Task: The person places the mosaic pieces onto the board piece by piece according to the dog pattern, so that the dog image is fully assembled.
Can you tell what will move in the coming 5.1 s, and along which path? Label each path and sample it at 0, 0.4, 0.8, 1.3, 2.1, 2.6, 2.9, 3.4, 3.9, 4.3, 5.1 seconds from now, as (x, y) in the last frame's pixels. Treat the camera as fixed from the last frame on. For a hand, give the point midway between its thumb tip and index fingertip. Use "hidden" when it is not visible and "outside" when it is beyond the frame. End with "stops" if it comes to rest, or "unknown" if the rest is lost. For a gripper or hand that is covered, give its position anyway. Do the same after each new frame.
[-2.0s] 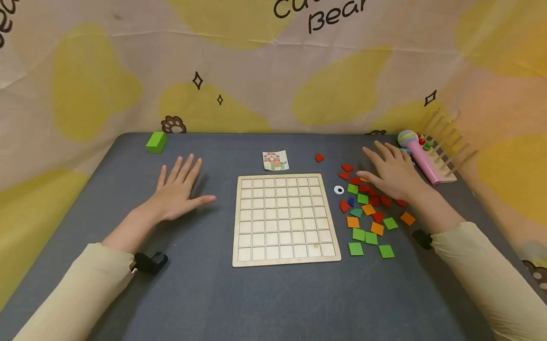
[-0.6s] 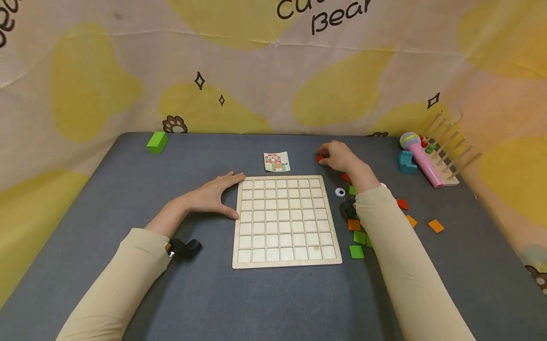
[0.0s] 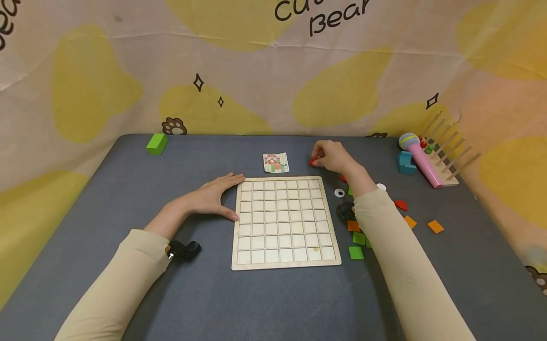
red quarter-circle tile: (313, 161) (283, 164) (264, 177) (258, 186) stops
right hand: (310, 161) (280, 165) (258, 176) (254, 183) (256, 184) (266, 173) (296, 165) (348, 163) (361, 175) (361, 180) (362, 174)

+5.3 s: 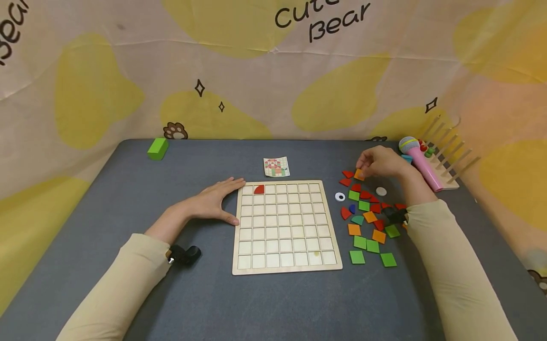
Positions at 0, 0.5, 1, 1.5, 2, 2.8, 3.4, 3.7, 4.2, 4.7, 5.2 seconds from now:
orange square tile: (360, 174) (321, 172) (286, 183) (272, 186) stops
right hand: (356, 172) (317, 171) (281, 181) (266, 184) (266, 186) (266, 187) (299, 166) (319, 161) (342, 166) (345, 173) (346, 174)

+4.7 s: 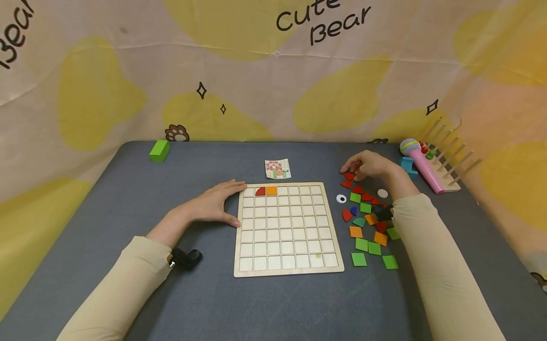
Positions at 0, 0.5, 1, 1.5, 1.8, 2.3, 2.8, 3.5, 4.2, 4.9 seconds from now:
red quarter-circle tile: (349, 176) (350, 176) (342, 167) (311, 172) (296, 177) (284, 188) stops
right hand: (346, 175) (347, 176) (339, 167) (308, 170) (292, 176) (279, 186) (277, 189) (278, 189) (293, 180) (326, 174)

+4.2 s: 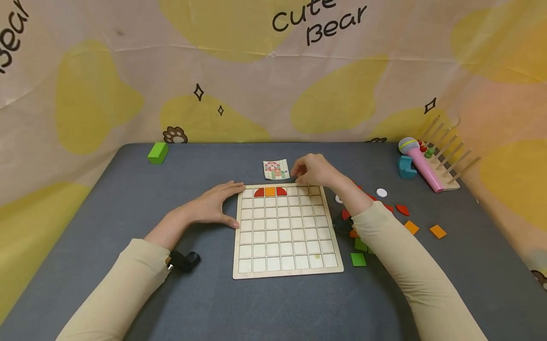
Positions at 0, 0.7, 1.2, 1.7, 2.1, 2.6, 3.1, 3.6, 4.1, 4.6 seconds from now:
red quarter-circle tile: (345, 184) (345, 184) (345, 184) (345, 183) (337, 177) (305, 177) (271, 188) (251, 195) (247, 203) (247, 203)
right hand: (292, 180) (324, 174) (339, 183) (341, 185) (333, 180) (297, 184) (266, 192) (248, 193) (244, 200) (245, 201)

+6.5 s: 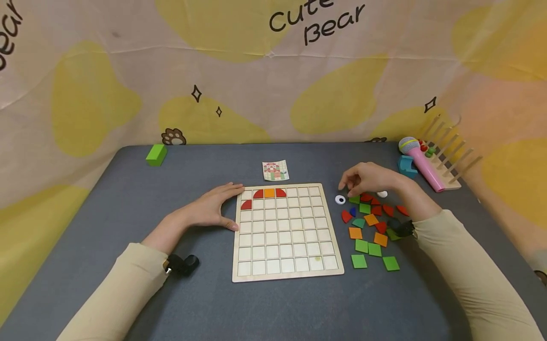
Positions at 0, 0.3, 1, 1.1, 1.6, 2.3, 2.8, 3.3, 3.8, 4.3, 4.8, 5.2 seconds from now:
green square tile: (354, 199) (354, 199) (354, 198) (354, 198) (348, 195) (306, 194) (271, 196) (252, 203) (245, 213) stops
right hand: (342, 194) (349, 199) (352, 199) (351, 199) (345, 194) (303, 195) (267, 195) (247, 200) (241, 210) (243, 209) (244, 207) (249, 201)

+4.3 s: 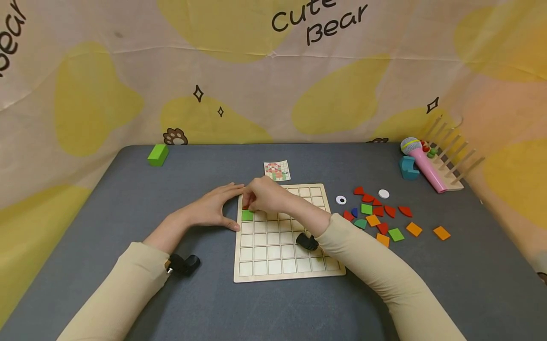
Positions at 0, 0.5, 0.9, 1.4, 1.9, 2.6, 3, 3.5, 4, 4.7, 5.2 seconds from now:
red quarter-circle tile: (348, 216) (348, 216) (348, 216) (348, 216) (348, 216) (348, 216) (346, 217) (346, 216) (344, 214) (303, 214) (259, 224)
right hand: (244, 209) (245, 207) (250, 201) (300, 188) (339, 204) (344, 217) (344, 218) (343, 218) (341, 217) (298, 218) (257, 222)

